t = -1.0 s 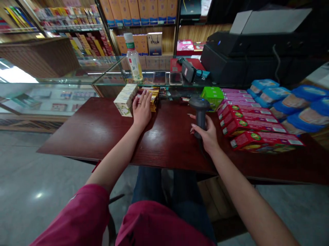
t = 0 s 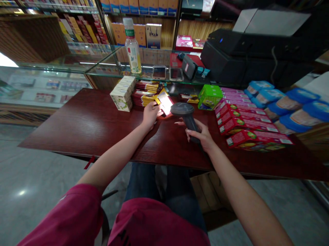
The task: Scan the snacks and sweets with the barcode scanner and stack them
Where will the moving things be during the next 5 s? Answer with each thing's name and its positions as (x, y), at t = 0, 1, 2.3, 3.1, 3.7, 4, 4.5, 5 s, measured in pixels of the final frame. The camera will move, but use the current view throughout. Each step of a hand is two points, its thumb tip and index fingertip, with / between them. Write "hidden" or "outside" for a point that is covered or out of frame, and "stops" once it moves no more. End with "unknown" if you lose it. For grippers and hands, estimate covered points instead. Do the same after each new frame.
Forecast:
dark gray barcode scanner: (186, 115) (214, 107) (191, 113) (189, 114) (217, 106) (213, 104) (202, 104) (191, 104)
yellow and brown snack packet: (164, 103) (195, 97) (190, 97) (190, 97) hidden hidden hidden hidden
yellow and brown snack packet: hidden hidden (164, 97) (167, 103) (193, 95) (195, 93) (192, 94) (192, 94)
left hand: (162, 105)/(161, 104) (193, 104)/(192, 99) (162, 102)/(159, 101) (166, 107)/(163, 107) (189, 102)/(195, 100) (192, 100)/(197, 97) (151, 104)/(155, 91) (151, 97)/(150, 93)
right hand: (185, 130)/(183, 120) (205, 114)/(207, 111) (191, 128)/(187, 121) (191, 127)/(187, 120) (209, 114)/(210, 112) (205, 113)/(207, 110) (193, 118)/(195, 111) (186, 120)/(187, 114)

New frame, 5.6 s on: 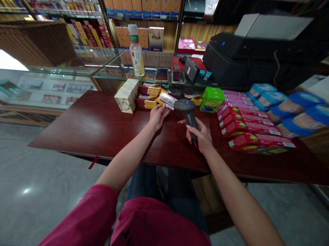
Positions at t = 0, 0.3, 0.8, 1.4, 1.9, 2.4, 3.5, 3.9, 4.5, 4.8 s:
dark gray barcode scanner: (188, 111) (187, 112) (204, 107) (221, 106) (209, 105) (196, 111) (185, 117) (210, 108) (219, 108) (216, 108)
yellow and brown snack packet: (167, 100) (168, 100) (172, 98) (196, 96) (194, 96) (194, 96) (194, 96) (194, 96) hidden hidden
yellow and brown snack packet: hidden hidden hidden hidden hidden (152, 100) (164, 107) (173, 101) (197, 94) (193, 95)
left hand: (166, 105)/(163, 105) (167, 105)/(164, 105) (168, 102)/(168, 101) (193, 101)/(197, 98) (171, 105)/(178, 93) (149, 106)/(153, 103) (161, 111)/(157, 110) (169, 105)/(169, 102) (192, 101)/(196, 96) (176, 105)/(184, 93)
right hand: (186, 125)/(185, 121) (185, 126)/(185, 120) (199, 119)/(202, 115) (211, 115)/(213, 113) (204, 117)/(203, 113) (195, 123)/(192, 120) (187, 130)/(182, 123) (203, 118)/(204, 116) (211, 115)/(212, 114) (208, 116)/(208, 115)

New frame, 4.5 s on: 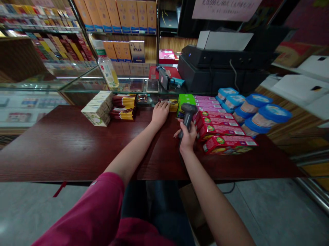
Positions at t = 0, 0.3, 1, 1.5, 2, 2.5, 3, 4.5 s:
dark gray barcode scanner: (188, 114) (184, 115) (161, 123) (153, 127) (175, 116) (189, 114) (182, 114) (153, 128)
yellow and brown snack packet: hidden hidden (136, 111) (139, 115) (148, 110) (172, 102) (169, 101) (169, 101)
left hand: (167, 109)/(171, 103) (150, 114)/(157, 102) (130, 116)/(132, 111) (136, 118)/(135, 117) (142, 115)/(143, 110) (169, 109)/(173, 104) (159, 114)/(165, 102) (138, 120)/(139, 118)
right hand: (181, 122)/(184, 120) (177, 124)/(179, 122) (163, 137)/(160, 131) (155, 141)/(155, 135) (169, 127)/(173, 125) (180, 122)/(186, 118) (174, 124)/(179, 120) (154, 143)/(155, 135)

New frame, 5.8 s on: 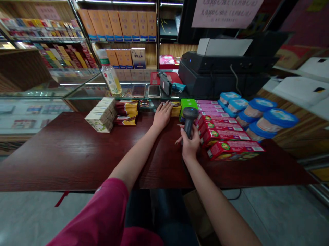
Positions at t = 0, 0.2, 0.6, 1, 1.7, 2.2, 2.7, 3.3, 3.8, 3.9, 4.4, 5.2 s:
dark gray barcode scanner: (190, 118) (179, 120) (163, 127) (159, 123) (152, 125) (180, 114) (188, 112) (156, 123) (152, 125) (152, 125) (152, 125) (195, 113)
yellow and brown snack packet: hidden hidden (126, 120) (131, 117) (133, 120) (151, 107) (173, 102) (165, 104) (165, 104) (165, 104) (165, 104) hidden
yellow and brown snack packet: hidden hidden hidden hidden hidden hidden (126, 119) (128, 120) (129, 113) (130, 115) (135, 118) (174, 104)
left hand: (170, 113)/(176, 105) (158, 117)/(164, 104) (126, 125)/(130, 116) (130, 119)/(132, 114) (133, 120)/(132, 117) (145, 114)/(148, 109) (172, 111)/(175, 105) (128, 124)/(129, 117) (129, 116)/(132, 113) (131, 116)/(134, 115) (136, 119)/(137, 118) (169, 108)/(175, 104)
right hand: (181, 128)/(188, 122) (174, 132)/(177, 127) (165, 140)/(164, 133) (158, 134)/(157, 129) (147, 136)/(149, 131) (169, 119)/(175, 117) (176, 117)/(182, 116) (150, 132)/(152, 127) (146, 137)/(149, 131) (145, 138)/(149, 132) (145, 136)/(149, 133) (181, 116)/(187, 116)

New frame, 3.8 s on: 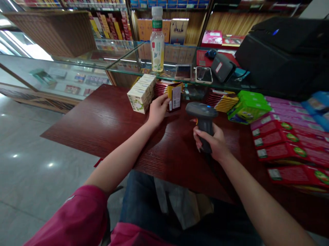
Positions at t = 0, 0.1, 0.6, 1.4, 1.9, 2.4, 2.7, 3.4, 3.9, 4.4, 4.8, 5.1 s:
dark gray barcode scanner: (204, 117) (202, 117) (203, 117) (271, 113) (248, 110) (201, 120) (204, 118) (202, 118) (256, 109) (278, 112) (234, 109) (215, 113)
yellow and brown snack packet: (175, 96) (176, 98) (180, 103) (235, 94) (226, 92) stops
yellow and brown snack packet: hidden hidden hidden (167, 106) (167, 106) (172, 110) (179, 104) (177, 105) (210, 112) (233, 118) (237, 119) (237, 119)
left hand: (170, 100)/(174, 97) (173, 100)/(176, 100) (177, 105)/(178, 104) (222, 99)/(232, 95) (200, 107)/(210, 96) (167, 113)/(170, 107) (172, 107)/(174, 106) (172, 103)/(171, 98) (190, 118)/(197, 112) (211, 122)/(224, 121) (183, 100)/(194, 90) (166, 94)/(171, 86)
right hand: (194, 129)/(195, 123) (192, 130)/(194, 124) (193, 128)/(194, 125) (247, 113)/(252, 114) (229, 114)/(232, 112) (195, 129)/(193, 123) (198, 127)/(196, 122) (194, 130)/(194, 125) (234, 113)/(239, 112) (252, 113)/(260, 109) (219, 116)/(223, 117) (206, 122)/(206, 118)

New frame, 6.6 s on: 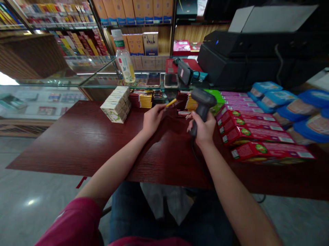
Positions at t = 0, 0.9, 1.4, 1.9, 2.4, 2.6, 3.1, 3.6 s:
dark gray barcode scanner: (203, 104) (189, 109) (182, 112) (175, 115) (202, 105) (221, 104) (212, 106) (185, 110)
yellow and brown snack packet: (172, 103) (181, 114) (181, 114) (181, 114) (181, 114) hidden hidden hidden
yellow and brown snack packet: (142, 93) (145, 92) (148, 91) (152, 100) (164, 100) (190, 113) (193, 112) (193, 112)
left hand: (164, 110)/(167, 106) (140, 103)/(143, 90) (143, 100)/(144, 94) (152, 106)/(151, 104) (160, 109)/(162, 104) (178, 118)/(185, 113) (182, 117)/(186, 107) (143, 105)/(146, 98)
right hand: (190, 111)/(196, 110) (180, 117)/(184, 115) (174, 122)/(177, 118) (168, 127)/(172, 123) (190, 112)/(194, 113) (205, 108)/(210, 109) (198, 110)/(202, 110) (177, 119)/(180, 117)

